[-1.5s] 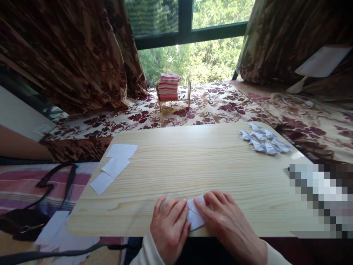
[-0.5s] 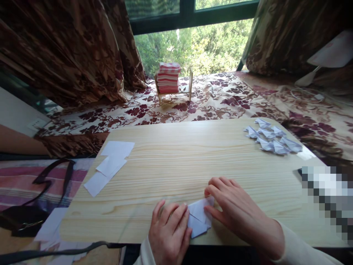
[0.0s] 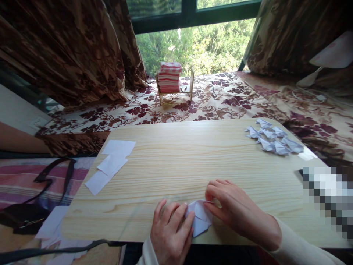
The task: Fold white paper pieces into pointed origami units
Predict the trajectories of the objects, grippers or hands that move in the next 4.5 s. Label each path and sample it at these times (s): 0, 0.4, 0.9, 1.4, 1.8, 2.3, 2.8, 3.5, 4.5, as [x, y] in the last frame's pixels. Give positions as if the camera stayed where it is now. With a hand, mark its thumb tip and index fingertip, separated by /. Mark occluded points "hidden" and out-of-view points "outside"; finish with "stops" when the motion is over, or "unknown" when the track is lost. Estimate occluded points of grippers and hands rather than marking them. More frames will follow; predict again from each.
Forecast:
white origami paper: [200, 217] [203, 212] [198, 201] [196, 207] [195, 209] [194, 208] [193, 206] [193, 206] [197, 209]
left hand: [192, 228]/[197, 214] [202, 223]/[201, 212] [197, 222]/[201, 212] [189, 207]/[193, 199] [188, 211]/[193, 201] [185, 226]/[193, 215] [183, 229]/[192, 218] [182, 228]/[191, 216] [185, 224]/[197, 215]
right hand: [208, 202]/[211, 204] [210, 198]/[203, 198] [204, 205]/[197, 205] [204, 204]/[196, 204] [201, 210]/[194, 209] [199, 210]/[193, 212] [196, 213]/[191, 214] [196, 217]/[191, 218] [211, 213]/[198, 202]

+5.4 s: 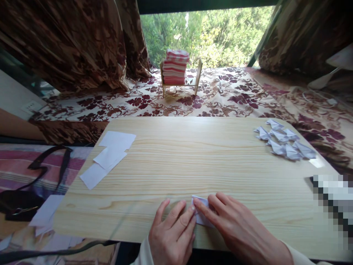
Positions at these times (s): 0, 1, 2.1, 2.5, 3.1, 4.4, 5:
white origami paper: [200, 211] [205, 212] [203, 214] [207, 213] [204, 218] [195, 233] [198, 222]
left hand: [192, 232]/[200, 220] [192, 234]/[202, 222] [191, 234]/[202, 215] [196, 227]/[204, 211] [192, 209]/[193, 199] [184, 225]/[187, 213] [193, 208]/[189, 227]
right hand: [215, 219]/[195, 202] [239, 218]/[216, 200] [220, 223]/[205, 206] [232, 215]/[215, 201] [223, 210]/[215, 197] [202, 222]/[206, 233] [199, 199]/[203, 212]

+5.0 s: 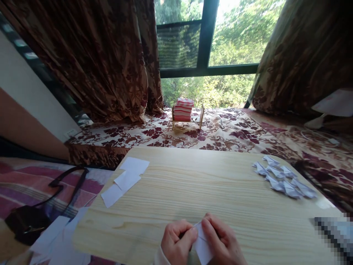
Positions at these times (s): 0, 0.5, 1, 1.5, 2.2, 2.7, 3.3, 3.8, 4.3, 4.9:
white origami paper: [202, 244] [196, 225] [201, 214] [200, 214] [200, 216] [201, 221] [202, 227] [201, 225] [201, 222] [200, 229]
left hand: [197, 228]/[194, 247] [191, 214]/[192, 235] [194, 210]/[197, 221] [193, 211]/[197, 226] [194, 215]/[198, 229] [196, 217]/[201, 231] [197, 227]/[203, 225] [196, 224]/[201, 228] [196, 223]/[199, 223] [190, 215]/[192, 222]
right hand: [202, 221]/[207, 238] [201, 220]/[200, 235] [211, 222]/[209, 210] [210, 228]/[209, 212] [205, 231]/[204, 215] [204, 235]/[199, 226] [214, 227]/[204, 218] [201, 240]/[201, 211] [201, 235]/[203, 205] [219, 242]/[212, 243]

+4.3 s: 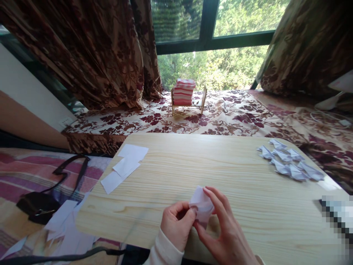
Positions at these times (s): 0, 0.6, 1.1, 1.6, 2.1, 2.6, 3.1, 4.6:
white origami paper: [202, 207] [200, 214] [205, 213] [207, 211] [203, 217] [205, 215] [206, 218] [200, 218]
left hand: [197, 208]/[200, 208] [190, 201]/[192, 207] [197, 211]/[200, 220] [195, 208]/[200, 195] [193, 197]/[193, 210] [199, 223]/[203, 220] [201, 225]/[205, 208] [193, 202]/[194, 206]
right hand: [201, 219]/[204, 191] [220, 226]/[213, 228] [209, 213]/[209, 205] [215, 212]/[215, 205] [212, 205]/[204, 204] [209, 211]/[207, 216] [209, 198]/[207, 199] [209, 208]/[214, 219]

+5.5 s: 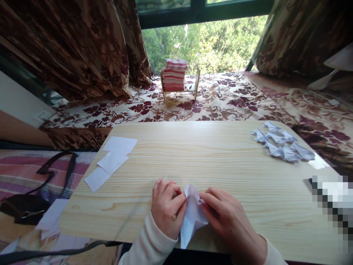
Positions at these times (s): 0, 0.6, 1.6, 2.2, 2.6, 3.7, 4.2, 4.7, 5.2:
white origami paper: [192, 213] [192, 215] [193, 220] [193, 222] [194, 223] [195, 216] [193, 218] stops
left hand: [184, 197]/[189, 200] [184, 200]/[190, 202] [188, 204]/[192, 204] [185, 213]/[190, 210] [186, 210]/[192, 203] [186, 216]/[194, 205] [187, 217]/[192, 209] [187, 217]/[193, 211] [187, 217]/[194, 206]
right hand: [203, 204]/[196, 203] [202, 204]/[198, 208] [202, 208]/[193, 203] [203, 211]/[194, 206] [200, 214]/[193, 207] [200, 194]/[203, 203] [202, 203]/[197, 206] [201, 208]/[194, 203] [203, 209]/[197, 206]

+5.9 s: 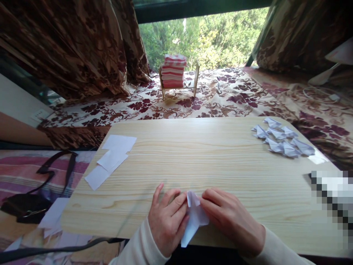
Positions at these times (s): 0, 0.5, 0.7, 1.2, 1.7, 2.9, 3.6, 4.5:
white origami paper: [195, 216] [196, 209] [199, 214] [196, 208] [198, 214] stops
left hand: [187, 213]/[193, 204] [191, 227]/[197, 209] [197, 230]/[200, 204] [194, 214]/[193, 195] [198, 211]/[194, 193] [187, 225]/[193, 207] [190, 220]/[194, 201] [194, 219]/[192, 198]
right hand: [201, 206]/[201, 211] [202, 202]/[202, 209] [202, 202]/[203, 210] [201, 195]/[202, 203] [201, 199]/[198, 204] [197, 205]/[190, 200] [202, 206]/[196, 204] [203, 209]/[194, 203]

